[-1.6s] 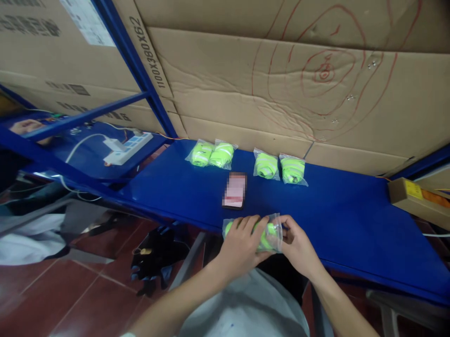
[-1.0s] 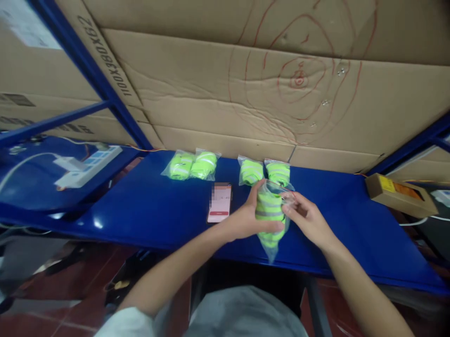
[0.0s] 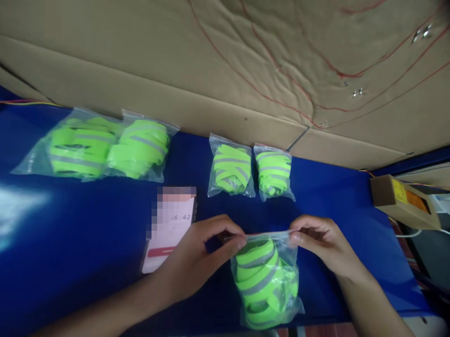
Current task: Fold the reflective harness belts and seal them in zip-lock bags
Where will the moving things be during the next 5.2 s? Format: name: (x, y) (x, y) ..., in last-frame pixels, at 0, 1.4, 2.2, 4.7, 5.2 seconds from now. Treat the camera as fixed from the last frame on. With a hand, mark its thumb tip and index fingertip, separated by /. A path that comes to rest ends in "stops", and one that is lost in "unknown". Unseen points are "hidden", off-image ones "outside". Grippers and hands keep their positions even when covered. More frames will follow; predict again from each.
clear zip-lock bag: (266, 279) (265, 309) (266, 300) (299, 179) (307, 183)
neon reflective harness belt: (265, 281) (263, 314) (264, 305) (298, 181) (307, 185)
clear zip-lock bag: (74, 146) (74, 146) (74, 146) hidden (287, 247)
neon reflective harness belt: (82, 148) (82, 148) (82, 148) hidden (282, 248)
left hand: (245, 237)/(245, 245) (257, 263)/(257, 264) (248, 256)/(246, 261) unknown
right hand: (288, 236)/(288, 239) (265, 261)/(266, 262) (281, 249)/(278, 249) (321, 187)/(320, 175) (366, 250)/(326, 210)

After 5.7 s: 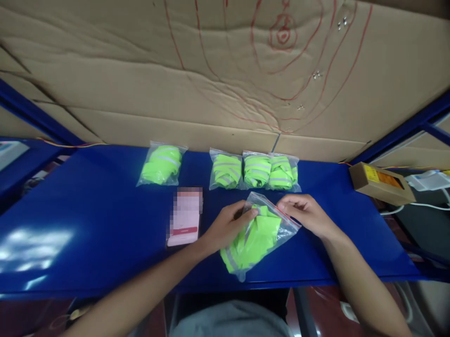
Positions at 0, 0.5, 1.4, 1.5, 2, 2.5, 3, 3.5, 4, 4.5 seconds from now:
clear zip-lock bag: (257, 234) (263, 216) (257, 226) (256, 226) (256, 227) (249, 224) (254, 237) (284, 286) (274, 249) (273, 240)
neon reflective harness belt: (252, 238) (261, 217) (247, 218) (247, 218) (247, 219) (241, 217) (244, 223) (273, 268) (262, 238) (263, 238)
left hand: (258, 210)/(250, 219) (262, 232)/(256, 233) (267, 232)/(260, 242) (266, 231)/(260, 240) (264, 230)/(259, 241) (254, 230)/(251, 228) (259, 250)/(255, 249) (289, 283)/(266, 287) (278, 260)/(268, 271) (284, 283)/(286, 269)
right hand: (278, 206)/(275, 212) (278, 210)/(285, 217) (266, 237)/(266, 232) (267, 246)/(266, 235) (267, 237)/(269, 239) (260, 232)/(265, 237) (267, 251)/(269, 256) (290, 290)/(288, 294) (290, 261)/(294, 272) (292, 257)/(289, 244)

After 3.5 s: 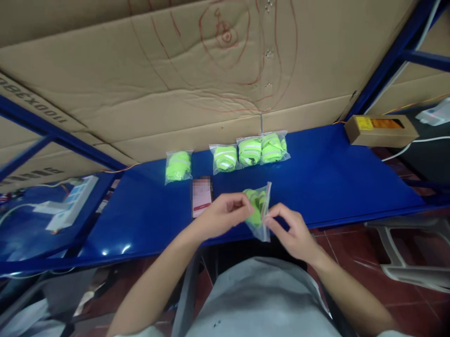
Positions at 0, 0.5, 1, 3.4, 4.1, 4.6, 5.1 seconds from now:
clear zip-lock bag: (258, 211) (254, 213) (260, 208) hidden (140, 177) stops
neon reflective harness belt: (255, 206) (252, 191) (253, 193) (292, 188) (283, 219) (253, 231) (249, 227)
left hand: (260, 207)/(249, 216) (256, 199)/(252, 209) (267, 216)/(267, 207) unknown
right hand: (267, 216)/(269, 220) (274, 204)/(278, 211) (276, 202)/(274, 195) (302, 183)/(303, 179) (319, 201)/(324, 218) (301, 233)/(280, 228) (266, 218)/(258, 199)

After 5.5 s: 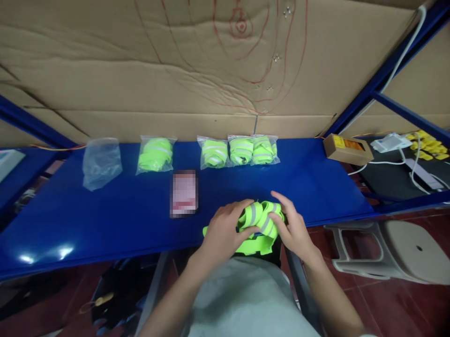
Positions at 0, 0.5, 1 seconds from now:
neon reflective harness belt: (256, 227) (264, 239) (255, 232)
left hand: (257, 228)/(254, 202) (255, 224)/(252, 212) (240, 208)/(233, 194)
right hand: (271, 213)/(269, 193) (287, 223)/(272, 199) (274, 230)/(271, 224)

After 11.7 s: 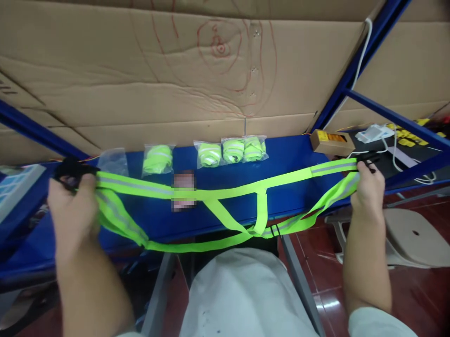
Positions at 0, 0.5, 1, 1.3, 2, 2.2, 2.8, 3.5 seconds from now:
neon reflective harness belt: (236, 206) (246, 211) (259, 218) (260, 218) (255, 228) (249, 238) (258, 221) (248, 192)
left hand: (96, 180)/(83, 171) (191, 183)/(187, 161) (245, 191)/(237, 167) (248, 192)/(240, 169) (227, 224)/(236, 203) (220, 251)/(218, 223) (170, 220)/(173, 210) (204, 157)/(203, 155)
right hand: (355, 162)/(358, 161) (312, 178)/(314, 163) (272, 194)/(275, 170) (270, 195)/(274, 170) (284, 247)/(271, 229) (310, 246)/(294, 229) (360, 180)/(353, 190) (290, 167)/(289, 164)

